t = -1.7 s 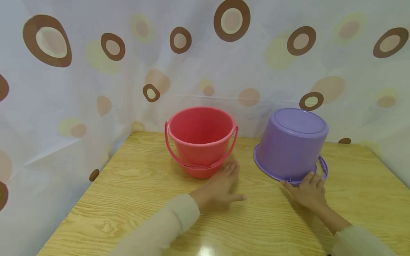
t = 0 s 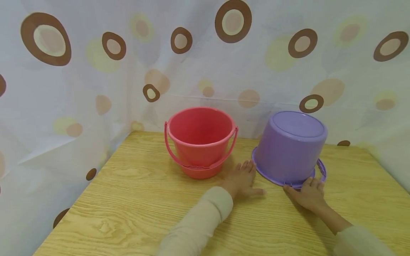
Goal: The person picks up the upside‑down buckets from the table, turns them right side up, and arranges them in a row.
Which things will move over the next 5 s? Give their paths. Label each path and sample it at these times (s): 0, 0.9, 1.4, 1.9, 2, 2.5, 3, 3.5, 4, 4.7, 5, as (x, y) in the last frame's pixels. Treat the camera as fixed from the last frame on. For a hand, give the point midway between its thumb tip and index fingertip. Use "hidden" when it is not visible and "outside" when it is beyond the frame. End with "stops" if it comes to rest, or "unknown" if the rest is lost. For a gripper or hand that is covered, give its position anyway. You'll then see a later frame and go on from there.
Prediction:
left hand: (263, 175) (262, 180) (261, 181) (262, 182) (263, 183) (266, 188) (265, 187) (263, 179) (263, 181) (266, 187) (267, 189)
right hand: (299, 179) (300, 182) (301, 180) (304, 179) (304, 179) (306, 179) (307, 184) (299, 191) (294, 194) (299, 192) (300, 191)

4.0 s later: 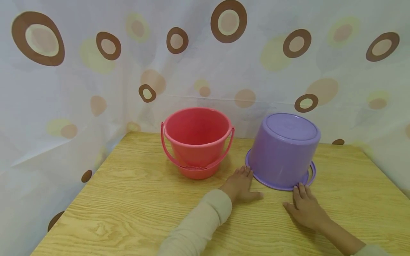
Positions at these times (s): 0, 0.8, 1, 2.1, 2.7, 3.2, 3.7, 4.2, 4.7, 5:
purple plastic bucket: (284, 151) (283, 153) (283, 152) (280, 154) stops
left hand: (260, 180) (262, 186) (263, 188) unknown
right hand: (290, 193) (295, 190) (296, 190) (300, 185) (300, 185) (300, 184) (301, 179) (299, 175) (297, 175) (295, 176)

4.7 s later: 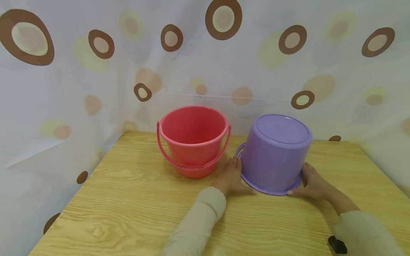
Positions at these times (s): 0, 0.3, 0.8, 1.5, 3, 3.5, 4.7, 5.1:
purple plastic bucket: (275, 154) (275, 154) (275, 154) (275, 154) (273, 154) (273, 153) (273, 145) (274, 141)
right hand: (294, 172) (292, 173) (292, 175) (291, 178) (291, 178) (295, 178) (301, 167) (305, 164)

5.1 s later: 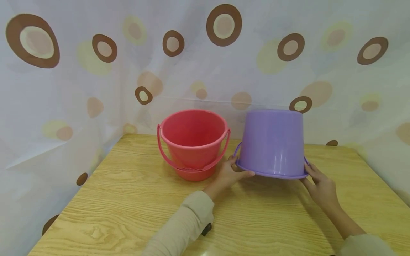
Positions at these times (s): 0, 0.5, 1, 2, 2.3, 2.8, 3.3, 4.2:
purple plastic bucket: (273, 144) (276, 138) (279, 140) (290, 150) (289, 151) (288, 151) (286, 152) (284, 149)
left hand: (248, 162) (248, 156) (243, 152) (253, 141) (251, 137) (249, 133) (248, 132) (253, 131)
right hand: (303, 168) (307, 166) (314, 165) (328, 147) (328, 144) (328, 138) (326, 136) (317, 129)

